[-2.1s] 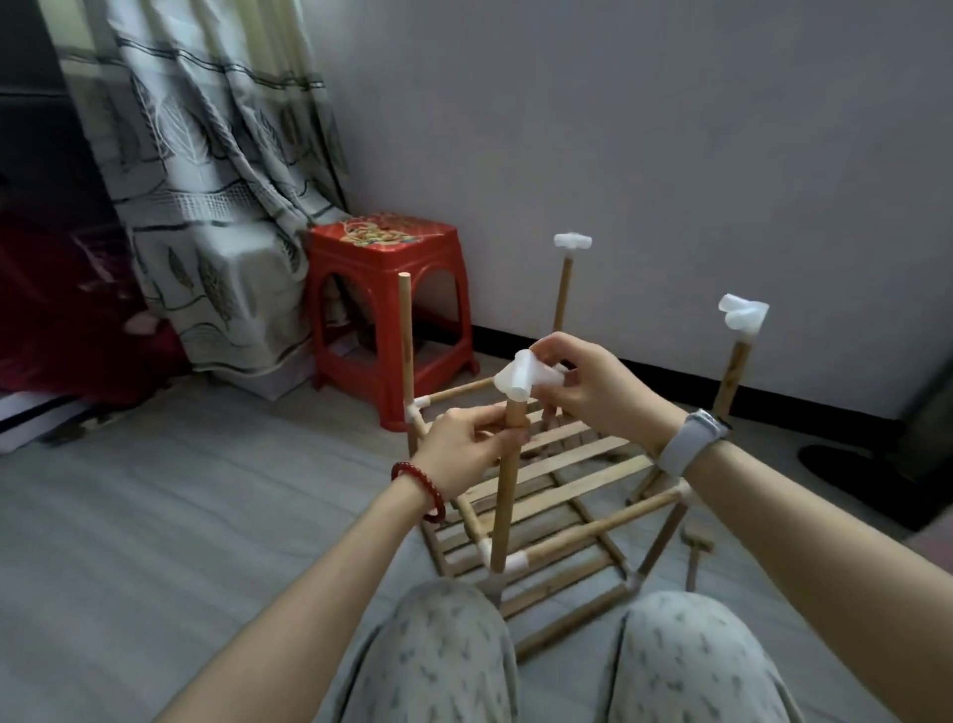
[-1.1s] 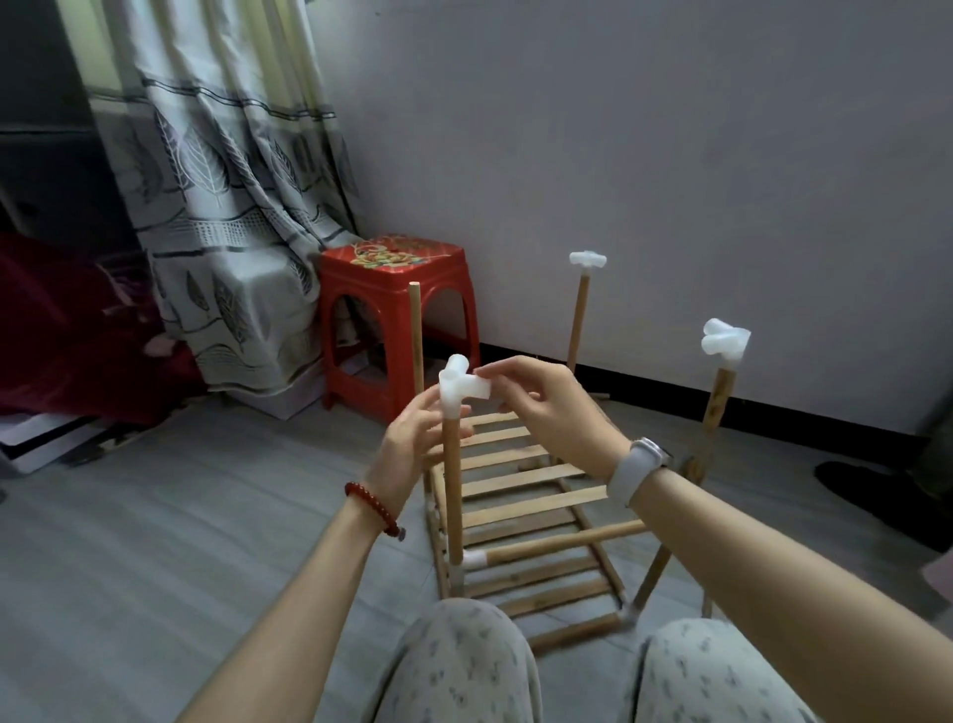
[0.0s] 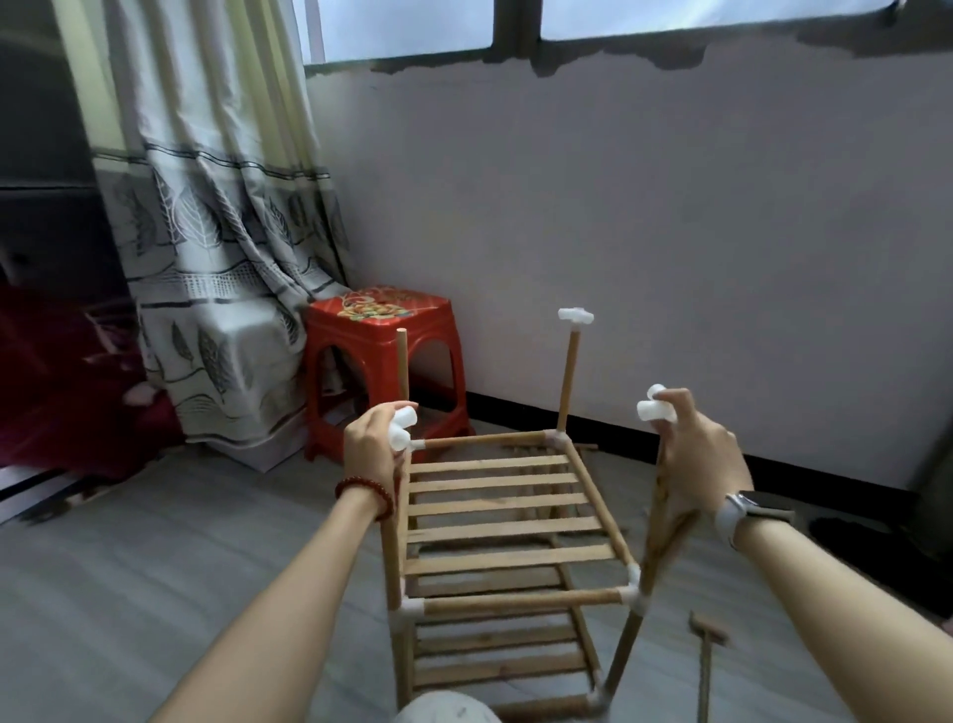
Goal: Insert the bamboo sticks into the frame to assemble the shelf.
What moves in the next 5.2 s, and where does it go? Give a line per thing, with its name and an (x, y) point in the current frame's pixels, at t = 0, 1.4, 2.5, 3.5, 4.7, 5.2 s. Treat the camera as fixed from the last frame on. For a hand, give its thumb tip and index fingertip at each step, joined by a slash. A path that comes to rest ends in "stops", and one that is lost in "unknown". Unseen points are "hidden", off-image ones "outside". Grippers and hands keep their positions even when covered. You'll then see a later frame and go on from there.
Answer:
bamboo shelf frame: (506, 522) (395, 544) stops
white plastic corner connector: (399, 428) hidden hidden hidden hidden (448, 412)
white plastic corner connector: hidden (691, 498) hidden hidden (787, 498) (687, 393)
left hand: (395, 415)/(420, 407) (691, 567)/(686, 558) (659, 531)/(657, 534) (668, 555)/(672, 527) (759, 488)/(759, 499) (644, 363)/(651, 365)
right hand: (662, 418)/(659, 394) (764, 606)/(756, 593) (706, 605)/(710, 572) (706, 608)/(705, 593) (776, 514)/(774, 495) (679, 401)/(687, 379)

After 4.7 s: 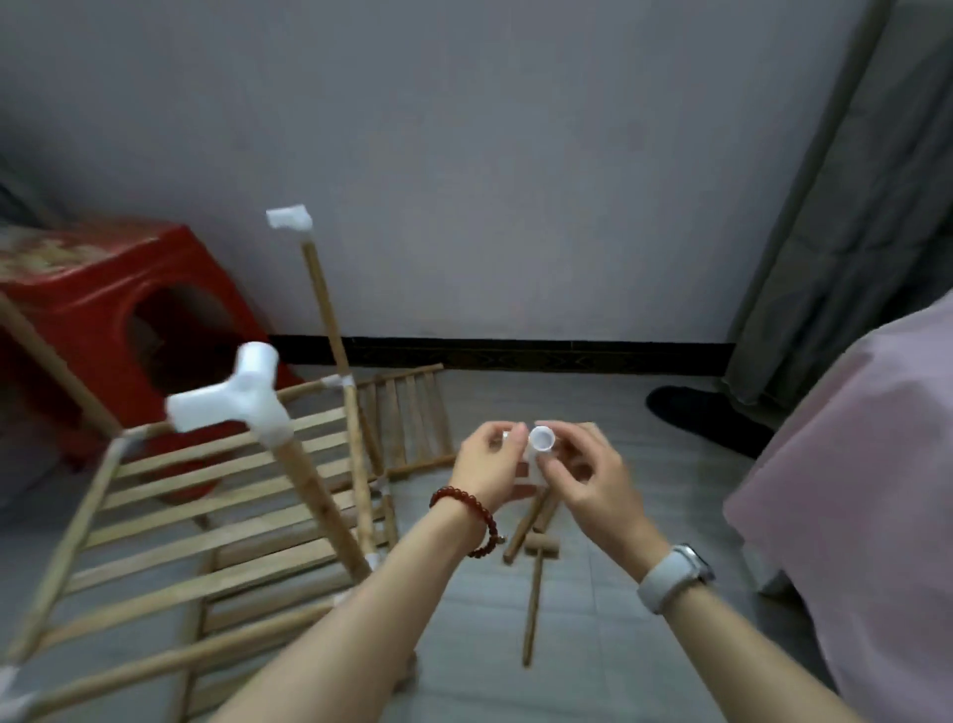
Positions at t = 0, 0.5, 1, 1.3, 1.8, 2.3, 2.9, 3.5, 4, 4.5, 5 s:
bamboo shelf frame: (209, 537) (209, 537) (233, 538) (290, 581) (320, 602) (320, 602) (128, 646) outside outside stops
white plastic corner connector: (533, 440) outside outside (25, 446) outside outside outside outside outside outside outside
left hand: (521, 420)/(526, 431) outside outside outside outside outside outside outside outside outside outside
right hand: (537, 454)/(529, 431) (41, 414)/outside outside (76, 436)/(55, 408) outside outside outside outside outside outside outside

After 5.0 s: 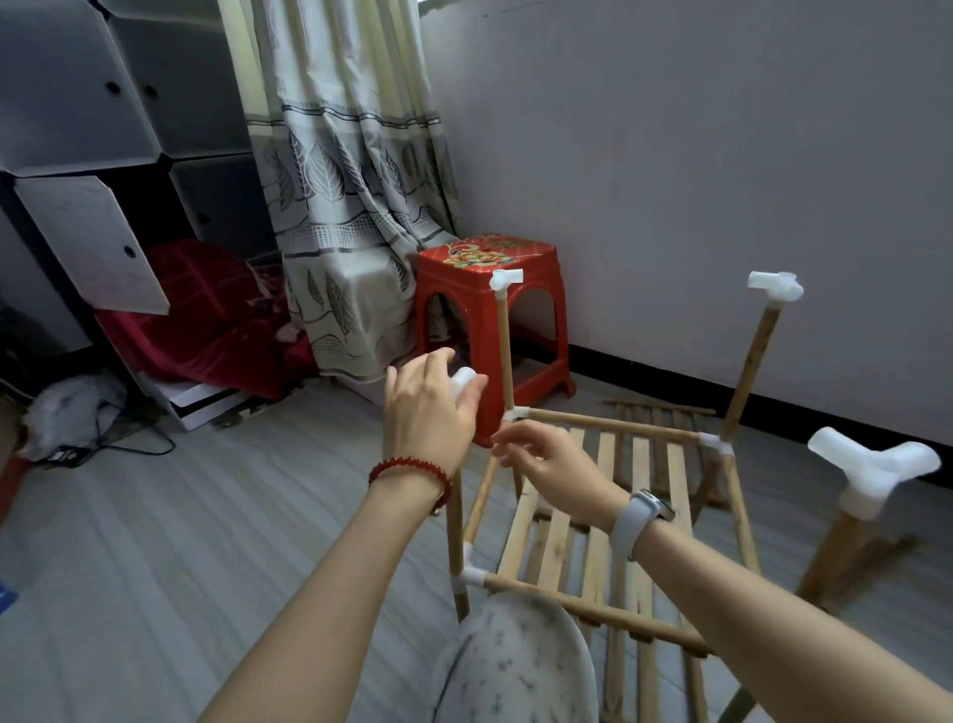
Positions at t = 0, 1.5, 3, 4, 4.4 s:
bamboo shelf frame: (610, 529) (566, 480) (558, 489) stops
white plastic corner connector: (871, 467) hidden (735, 393) (745, 399) (745, 399)
white plastic corner connector: (462, 383) (457, 371) (426, 389) hidden hidden
left hand: (478, 374)/(456, 364) (462, 373)/(462, 376) (423, 366)/(438, 350) (913, 546)/(912, 518) (758, 553)/(734, 532)
right hand: (505, 443)/(488, 437) (662, 359)/(698, 397) (734, 367)/(694, 386) outside/(926, 562) (831, 556)/(813, 546)

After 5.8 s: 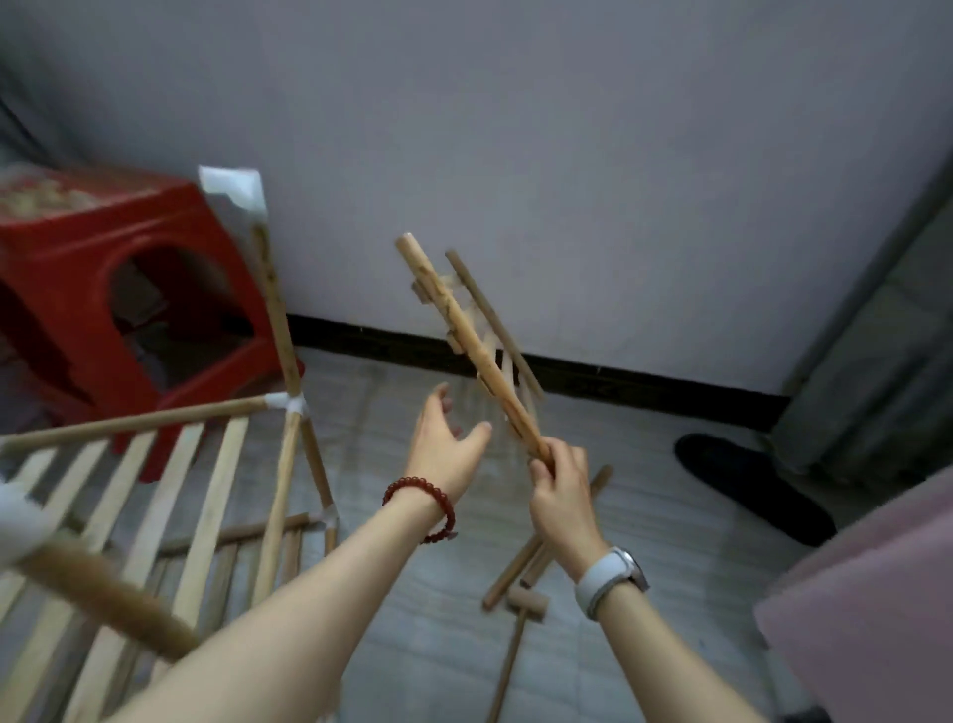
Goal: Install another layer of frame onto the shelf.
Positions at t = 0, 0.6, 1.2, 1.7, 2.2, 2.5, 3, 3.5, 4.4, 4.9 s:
bamboo shelf frame: (149, 537) (149, 537) (149, 537) (149, 537) (149, 537) (149, 537) (149, 537) (149, 537) (149, 537) (277, 515)
slatted bamboo panel: (476, 335) hidden outside outside outside outside outside outside outside outside

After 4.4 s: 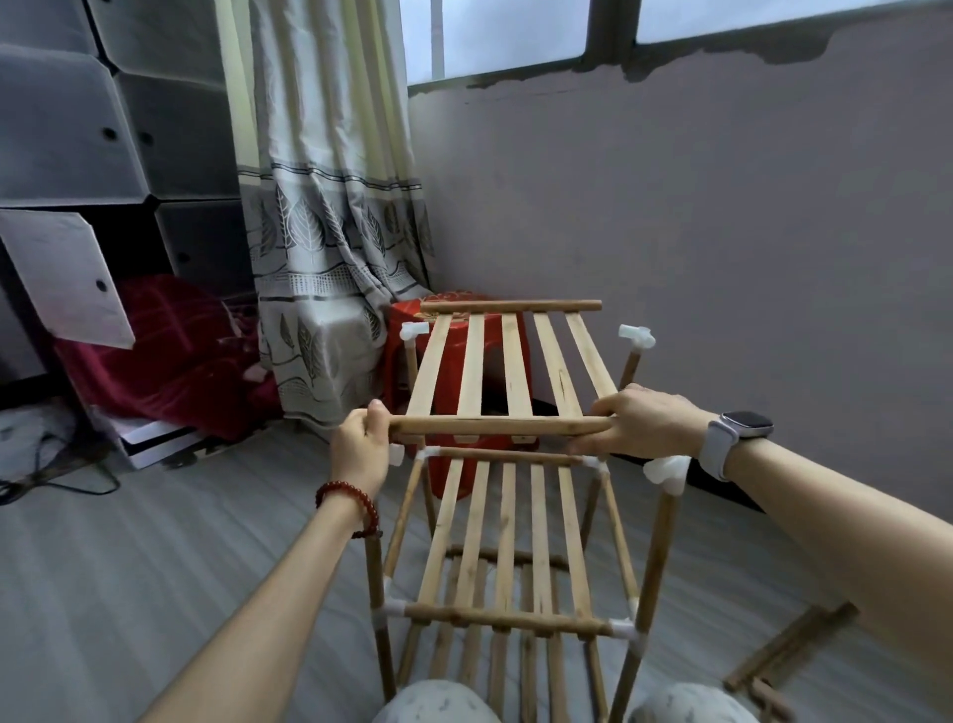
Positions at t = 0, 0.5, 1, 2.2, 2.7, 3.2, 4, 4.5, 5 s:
bamboo shelf frame: (509, 544) (554, 555) (555, 556) (558, 573) (564, 576) (570, 575) (607, 582) stops
white plastic corner connector: (667, 473) hidden hidden hidden hidden hidden hidden (762, 453) (764, 451)
white plastic corner connector: (395, 453) (482, 496) (483, 493) (442, 505) (458, 513) (469, 510) (489, 504) stops
slatted bamboo panel: (514, 365) (550, 326) (568, 344) (554, 406) (568, 397) (561, 389) (560, 406) (577, 423) (573, 426)
left hand: (370, 394)/(392, 422) (454, 414)/(464, 421) (477, 464)/(482, 470) (425, 476)/(442, 480) (435, 470)/(448, 472) (459, 460)/(450, 494) (626, 468)/(617, 446) (621, 479)/(614, 456) (621, 482)/(611, 461)
right hand: (561, 441)/(590, 439) (628, 416)/(647, 410) (646, 436)/(658, 438) (655, 476)/(668, 468) (664, 470)/(685, 466) (652, 470)/(665, 461) (674, 469)/(663, 449) (746, 424)/(721, 415) (745, 435)/(749, 448)

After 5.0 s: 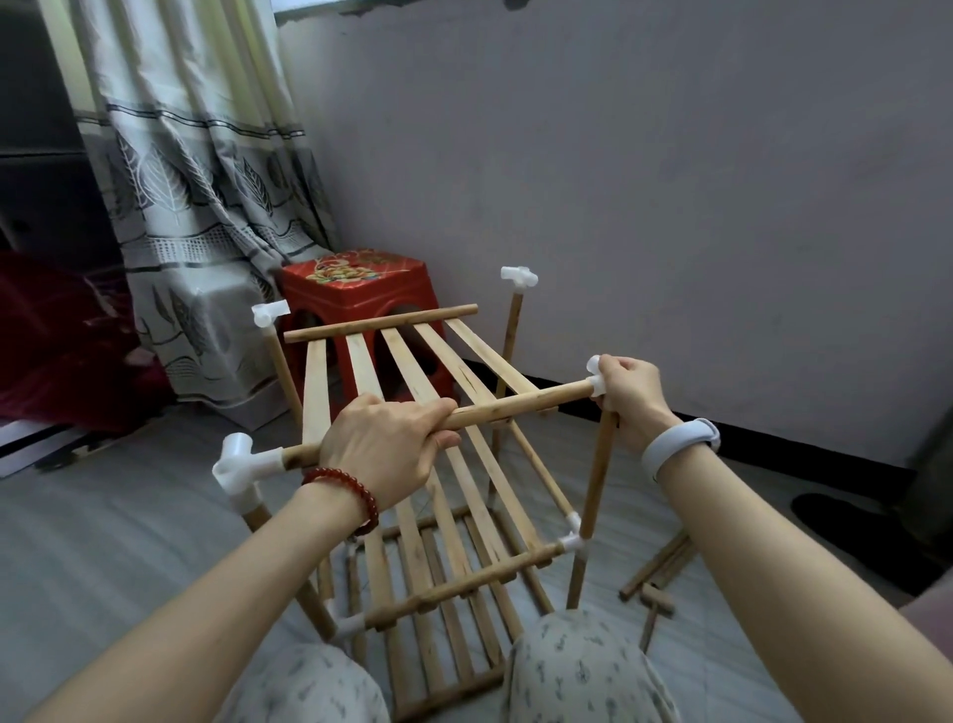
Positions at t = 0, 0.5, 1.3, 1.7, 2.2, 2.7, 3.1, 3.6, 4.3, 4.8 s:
bamboo shelf frame: (439, 529) (439, 533) (436, 532) (419, 489) (405, 471) (394, 484) (406, 504) (418, 548) (433, 514) (438, 505)
white plastic corner connector: (599, 379) (596, 390) (587, 364) (563, 323) (473, 283) stops
slatted bamboo panel: (414, 373) (417, 378) (420, 378) (445, 376) (416, 418) (434, 416) (471, 412) (497, 408) (465, 356) (467, 346)
left hand: (462, 424)/(459, 405) (468, 428)/(464, 410) (482, 404)/(474, 385) (395, 354)/(393, 342) (248, 358)/(228, 325) (227, 389)/(218, 351) (312, 453)/(308, 418) (333, 500)/(358, 450) (368, 456)/(366, 423) (348, 464)/(332, 435)
right hand: (598, 367)/(596, 378) (588, 369)/(572, 383) (523, 371)/(604, 355) (536, 346)/(565, 331) (353, 379)/(384, 389) (412, 393)/(419, 403) (506, 384)/(493, 369) (438, 451)/(422, 419) (447, 399)/(430, 382) (447, 385)/(431, 369)

